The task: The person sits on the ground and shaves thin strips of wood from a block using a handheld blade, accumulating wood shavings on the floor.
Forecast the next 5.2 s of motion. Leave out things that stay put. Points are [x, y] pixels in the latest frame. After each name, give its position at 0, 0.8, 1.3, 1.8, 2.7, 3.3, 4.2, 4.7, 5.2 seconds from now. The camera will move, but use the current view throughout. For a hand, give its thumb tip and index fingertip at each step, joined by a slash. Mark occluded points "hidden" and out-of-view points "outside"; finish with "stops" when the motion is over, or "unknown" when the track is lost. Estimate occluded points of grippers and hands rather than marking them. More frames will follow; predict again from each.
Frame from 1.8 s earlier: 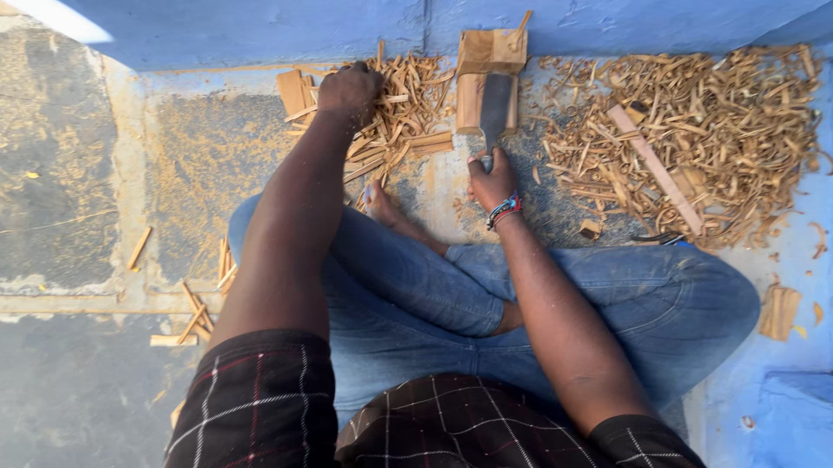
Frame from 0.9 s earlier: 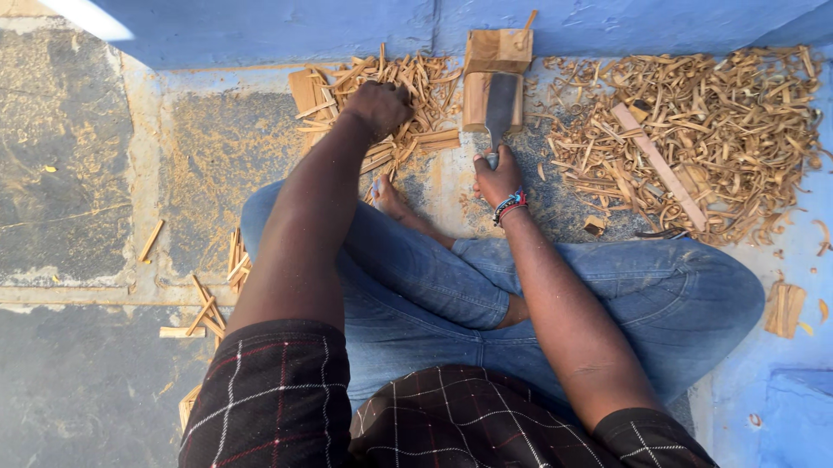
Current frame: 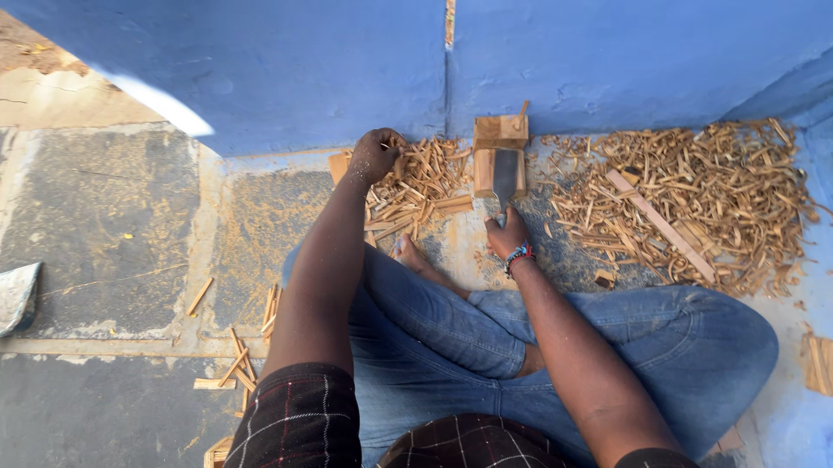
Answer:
wide flat metal chisel: [504, 186] [535, 184] [553, 190] [553, 195] [532, 199] [534, 209] stops
thin wooden strip: hidden [432, 141] [546, 114] [516, 167] stops
left hand: [404, 149]/[400, 145] [418, 121]/[423, 124] [541, 127]/[560, 99] [502, 190]/[510, 184] [507, 188]/[512, 177] [498, 191]/[495, 184] [506, 167]/[516, 163] [501, 182]/[499, 172] [504, 192]/[513, 185]
right hand: [485, 216]/[496, 217] [515, 207]/[518, 213] [530, 208]/[531, 214] [526, 214]/[526, 217] [516, 224]/[517, 224] [527, 231]/[520, 232] stops

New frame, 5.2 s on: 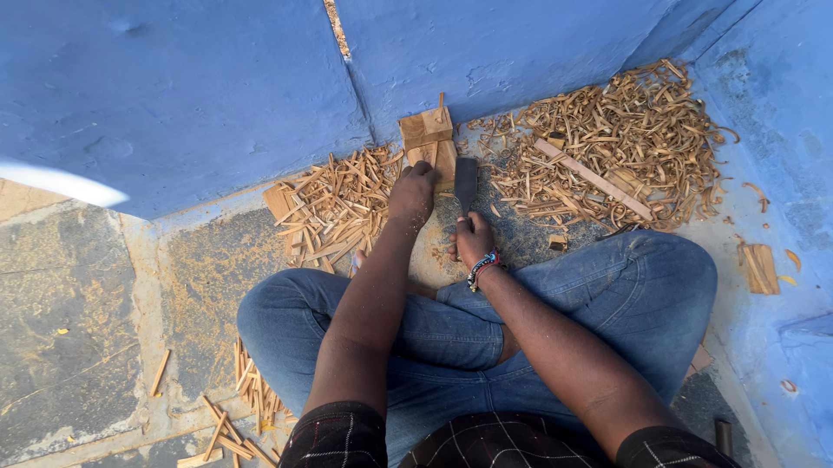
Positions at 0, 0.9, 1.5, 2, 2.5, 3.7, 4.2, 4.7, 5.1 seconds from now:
wide flat metal chisel: [465, 192] [463, 191] [461, 196] [446, 203] [444, 192] [483, 150] [471, 169] [464, 184] [450, 197]
left hand: [431, 184]/[438, 175] [430, 178]/[430, 173] [431, 193]/[425, 195] [442, 202]/[463, 217] [442, 184]/[454, 200] [437, 178]/[440, 166] [435, 179]/[437, 174] [444, 184]/[435, 171] [452, 199]/[467, 215]
right hand: [460, 218]/[457, 218] [458, 217]/[454, 217] [460, 220]/[454, 222] [459, 236]/[457, 216] [455, 219]/[448, 222] [480, 181]/[468, 179] [469, 197]/[462, 197] [467, 212]/[471, 194] [464, 225]/[456, 209]

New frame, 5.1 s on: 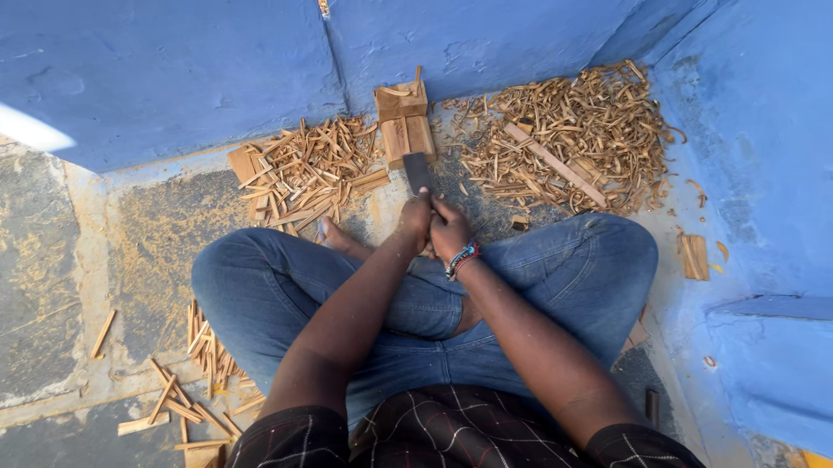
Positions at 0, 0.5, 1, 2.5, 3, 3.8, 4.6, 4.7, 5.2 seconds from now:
wide flat metal chisel: [419, 183] [412, 172] [407, 169] [429, 171] [418, 183] [406, 152] [437, 160] [434, 166] [425, 179]
left hand: [421, 186]/[434, 203] [416, 175]/[422, 194] [411, 175]/[415, 191] [400, 165]/[401, 152] [417, 185]/[425, 205] [405, 145]/[413, 169] [402, 166]/[405, 162] [405, 164]/[406, 162] [424, 177]/[425, 198]
right hand: [432, 212]/[425, 196] [426, 207]/[419, 188] [418, 199]/[407, 202] [432, 201]/[434, 187] [430, 213]/[424, 200] [417, 177]/[409, 168] [438, 189]/[438, 179] [436, 193]/[435, 184] [439, 210]/[436, 200]

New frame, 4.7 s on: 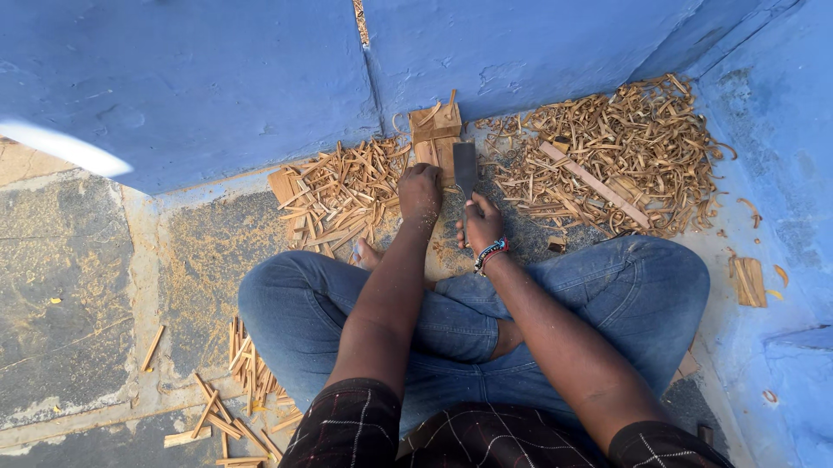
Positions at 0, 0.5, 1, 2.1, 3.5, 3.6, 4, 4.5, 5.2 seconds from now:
wide flat metal chisel: [466, 175] [457, 188] [447, 189] [443, 162] [487, 164] [481, 169] [461, 197] [448, 178] [478, 166]
left hand: [438, 173]/[438, 172] [456, 187]/[456, 207] [447, 191]/[460, 219] [430, 167]/[418, 183] [435, 188]/[445, 165] [436, 187]/[444, 163] [430, 171]/[441, 152] [434, 173]/[441, 149] [433, 168]/[427, 163]
right hand: [468, 201]/[466, 193] [470, 218]/[467, 209] [463, 215]/[453, 212] [452, 185]/[444, 186] [484, 188]/[478, 188] [479, 192]/[472, 193] [470, 222]/[460, 225] [455, 200]/[445, 207] [473, 193]/[462, 193]

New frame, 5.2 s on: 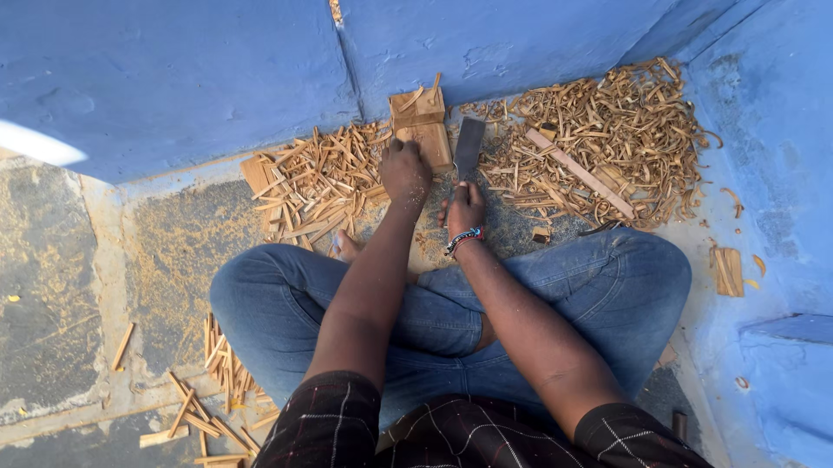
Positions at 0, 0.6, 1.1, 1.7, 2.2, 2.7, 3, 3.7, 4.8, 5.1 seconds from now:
wide flat metal chisel: [466, 153] [448, 161] [443, 165] [439, 143] [436, 143] [443, 150] [441, 149] [437, 151] [438, 160] [437, 160]
thin wooden strip: [424, 130] [427, 127] [380, 105] [316, 75] [341, 74] [362, 126] [343, 131] hidden hidden hidden
left hand: [420, 156]/[413, 151] [432, 125]/[435, 117] [441, 132]/[431, 118] [346, 110]/[291, 55] [346, 95]/[342, 78] [353, 119]/[358, 107] [337, 135]/[339, 121] [187, 335]/[170, 319] [331, 195]/[324, 181] [329, 216]/[308, 188]
right hand: [461, 182]/[451, 182] [446, 188]/[440, 189] [435, 184]/[432, 187] [437, 169]/[435, 170] [430, 162]/[425, 168] [434, 179]/[433, 183] [432, 176]/[434, 183] [428, 183]/[430, 189] [422, 193]/[424, 195] [421, 195]/[423, 196]

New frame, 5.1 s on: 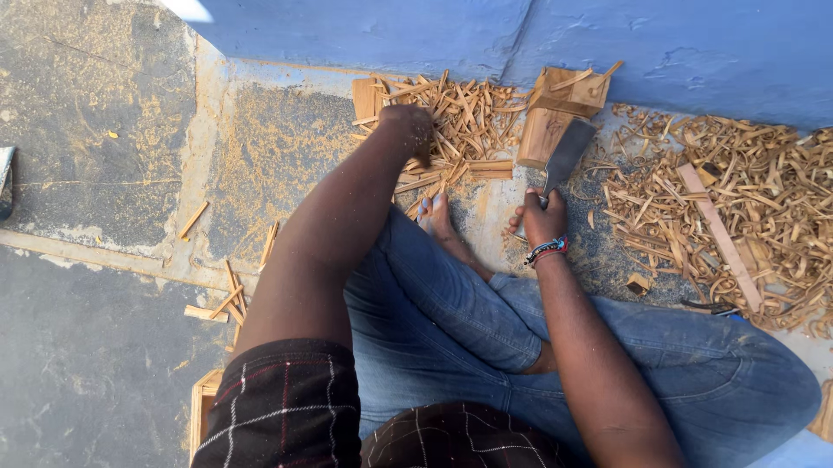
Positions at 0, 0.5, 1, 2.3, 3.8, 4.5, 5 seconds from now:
left hand: [428, 172]/[417, 134] [404, 108]/[398, 103] [391, 137]/[379, 134] [405, 111]/[403, 87] [460, 78]/[473, 67] [382, 113]/[360, 98] [432, 125]/[442, 81]

